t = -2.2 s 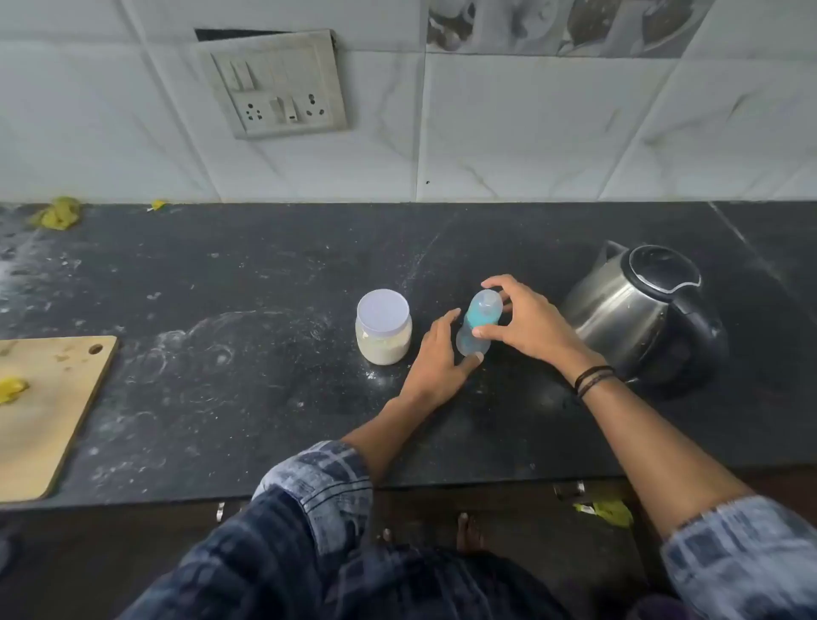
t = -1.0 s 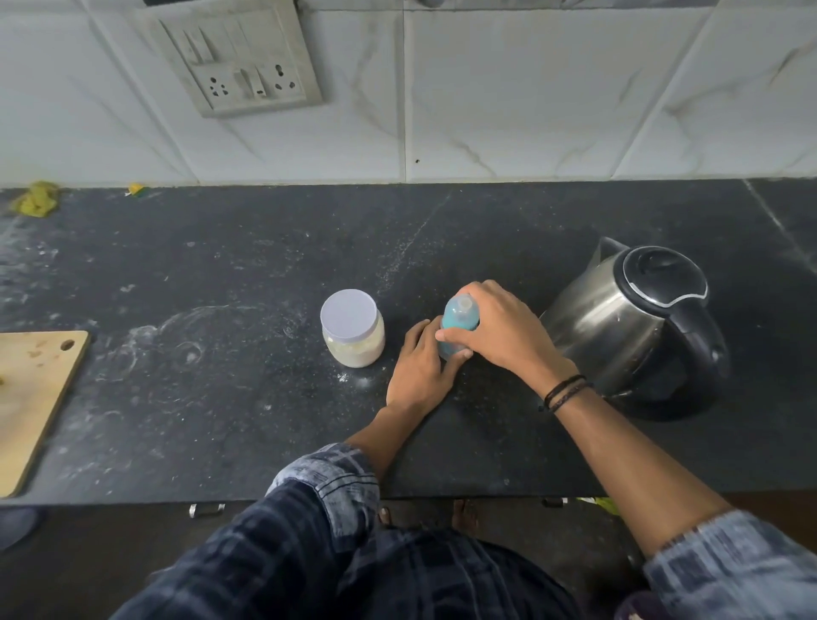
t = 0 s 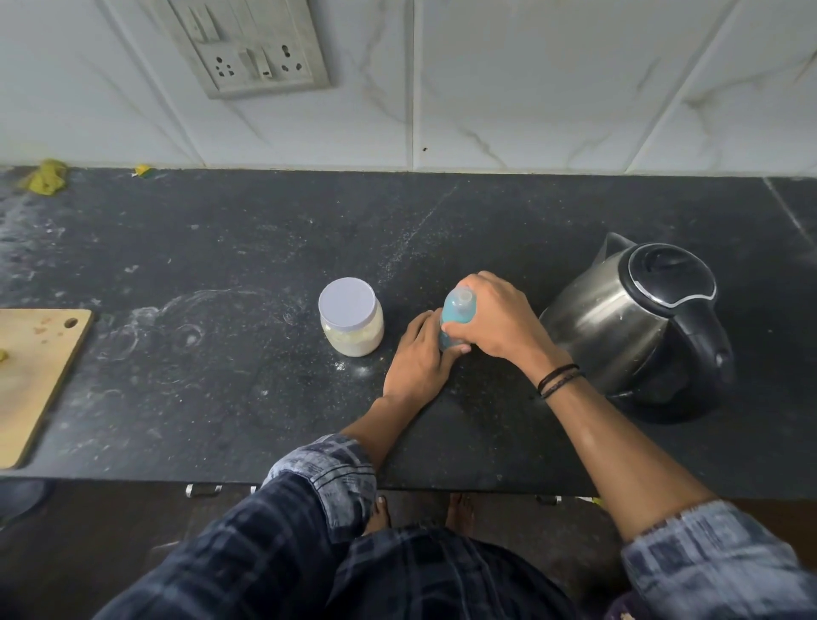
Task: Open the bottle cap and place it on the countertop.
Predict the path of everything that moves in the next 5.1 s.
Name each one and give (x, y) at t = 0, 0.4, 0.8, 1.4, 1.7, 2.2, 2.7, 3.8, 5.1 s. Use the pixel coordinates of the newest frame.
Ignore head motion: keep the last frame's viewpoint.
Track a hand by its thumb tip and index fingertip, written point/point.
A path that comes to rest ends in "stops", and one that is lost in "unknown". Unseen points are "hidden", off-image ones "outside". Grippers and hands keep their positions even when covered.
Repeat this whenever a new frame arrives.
right hand: (449, 326)/(462, 298) (452, 330)/(456, 296) (452, 339)/(450, 293) (444, 324)/(454, 288) (440, 330)/(447, 280) (452, 330)/(447, 278) (446, 328)/(457, 281) (449, 327)/(453, 280) (456, 323)/(450, 276)

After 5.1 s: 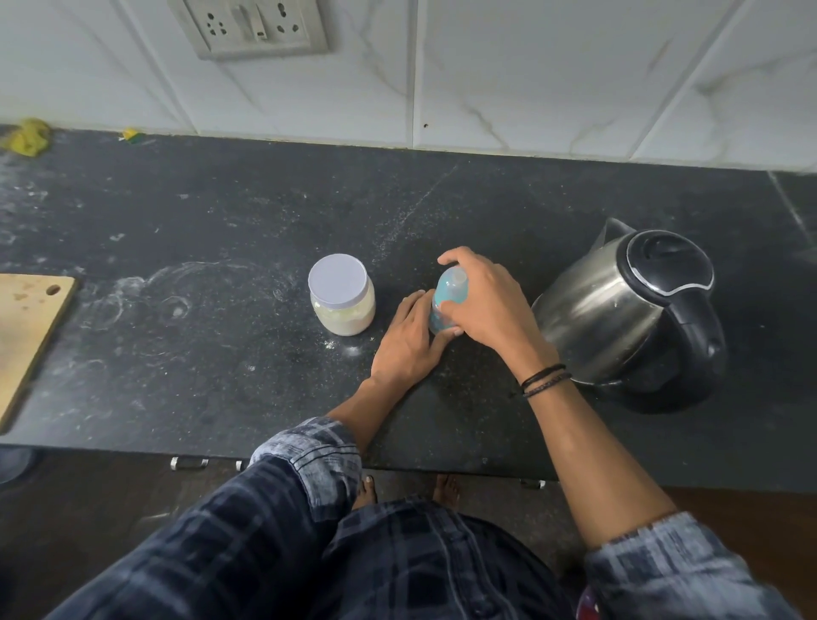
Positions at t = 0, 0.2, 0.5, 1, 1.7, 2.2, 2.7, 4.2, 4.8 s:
teal baby bottle cap with clear cover: (452, 285) (453, 285) (454, 285) (454, 286) (454, 285) (453, 284) (453, 283) (466, 267) (486, 272)
right hand: (448, 304)/(445, 256) (440, 303)/(446, 250) (448, 307)/(453, 245) (446, 306)/(447, 250) (444, 303)/(446, 252) (448, 307)/(439, 251) (450, 305)/(442, 254) (456, 284)/(453, 246) (485, 287)/(484, 255)

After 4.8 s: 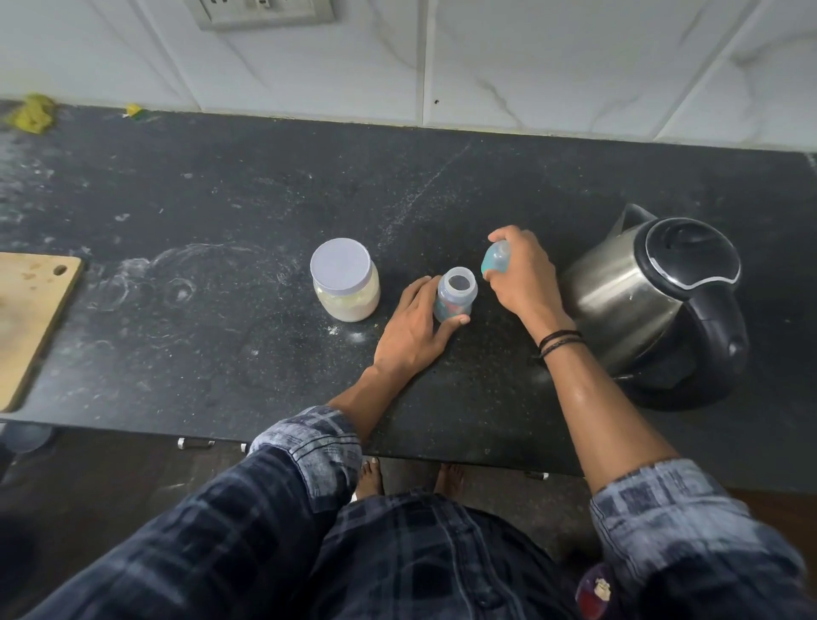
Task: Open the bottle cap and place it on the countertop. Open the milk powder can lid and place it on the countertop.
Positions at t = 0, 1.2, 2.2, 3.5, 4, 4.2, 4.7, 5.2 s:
teal baby bottle cap with clear cover: (495, 260) (489, 275) stops
left hand: (462, 315)/(440, 280) (449, 327)/(425, 292) (372, 300)/(333, 253) stops
right hand: (493, 275)/(494, 241) (481, 262)/(477, 230) (325, 290)/(344, 233) (322, 282)/(329, 218) (334, 292)/(312, 218) (331, 292)/(315, 225) (330, 293)/(314, 225) (342, 292)/(314, 225)

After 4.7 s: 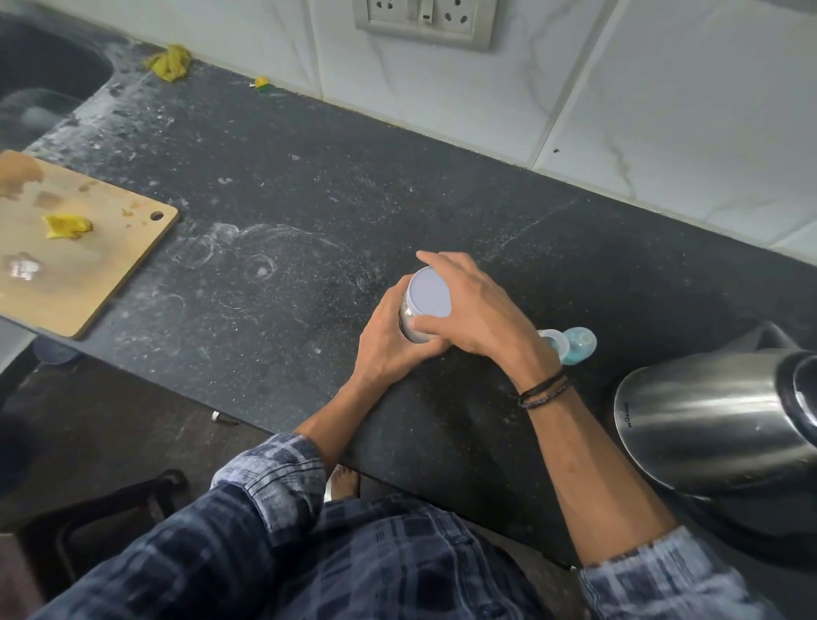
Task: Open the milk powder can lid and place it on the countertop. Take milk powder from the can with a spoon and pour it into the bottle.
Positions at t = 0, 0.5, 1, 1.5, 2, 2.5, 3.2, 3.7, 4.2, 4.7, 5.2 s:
round pale lavender jar lid: (431, 291) (433, 292) (430, 294) (430, 291) (431, 291) (431, 289) (457, 277) (493, 369) (461, 398) stops
right hand: (420, 319)/(422, 247) (432, 321)/(422, 247) (429, 319)/(415, 251) (413, 314)/(420, 255) (421, 313)/(422, 256) (422, 312)/(418, 255) (442, 283)/(449, 234) (469, 390)/(493, 331) (442, 425)/(477, 395) (456, 383)/(470, 361) (454, 297)/(449, 303)

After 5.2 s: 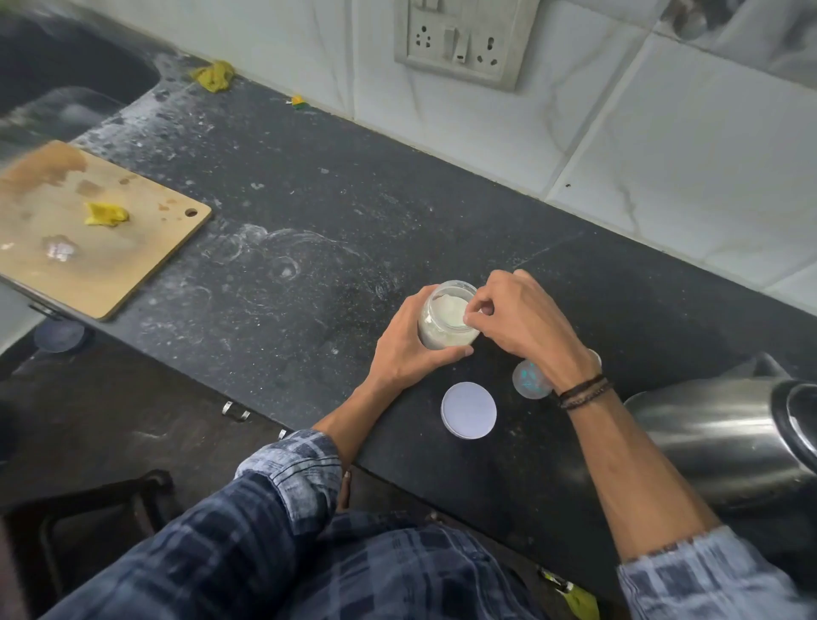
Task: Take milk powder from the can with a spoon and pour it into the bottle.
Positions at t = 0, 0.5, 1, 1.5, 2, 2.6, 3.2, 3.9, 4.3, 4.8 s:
right hand: (473, 308)/(467, 314) (465, 312)/(473, 319) (465, 294)/(473, 307) (466, 297)/(466, 298) (453, 301)/(452, 302) (452, 309)/(449, 314) (488, 301)/(485, 305) (479, 310)/(476, 312) (453, 310)/(448, 312) (479, 302)/(478, 309)

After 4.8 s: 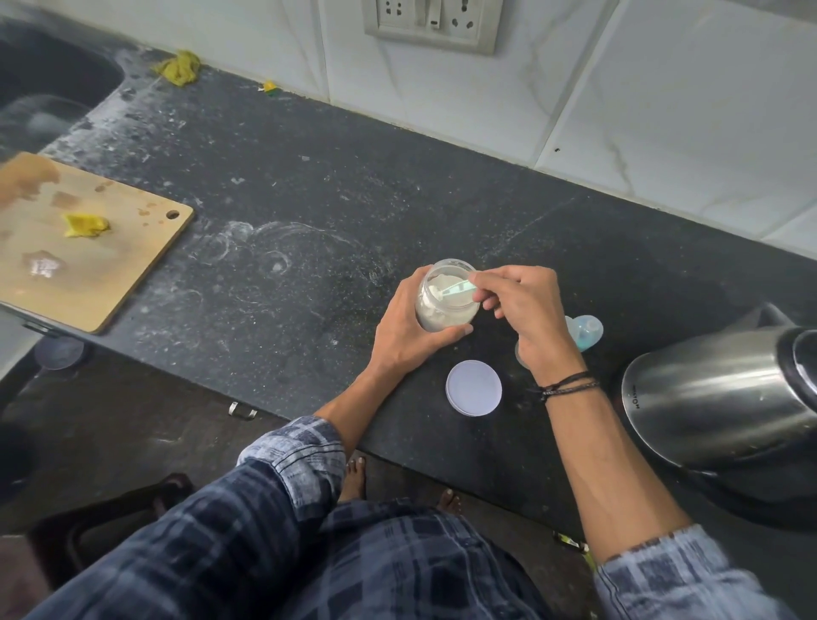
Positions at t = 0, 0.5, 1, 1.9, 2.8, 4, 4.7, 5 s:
small mint-green measuring spoon: (452, 290) (464, 296) (489, 284) (609, 332) (592, 333) (575, 338) stops
left hand: (471, 327)/(441, 271) (472, 327)/(440, 269) (470, 330)/(416, 262) (572, 371)/(537, 289) (571, 353)/(551, 299) (568, 354)/(548, 305) stops
right hand: (475, 278)/(473, 286) (496, 293)/(493, 297) (519, 290)/(514, 293) (643, 346)/(640, 348) (616, 342)/(613, 341) (579, 363)/(589, 361) (579, 367)/(587, 362) (577, 369)/(584, 367)

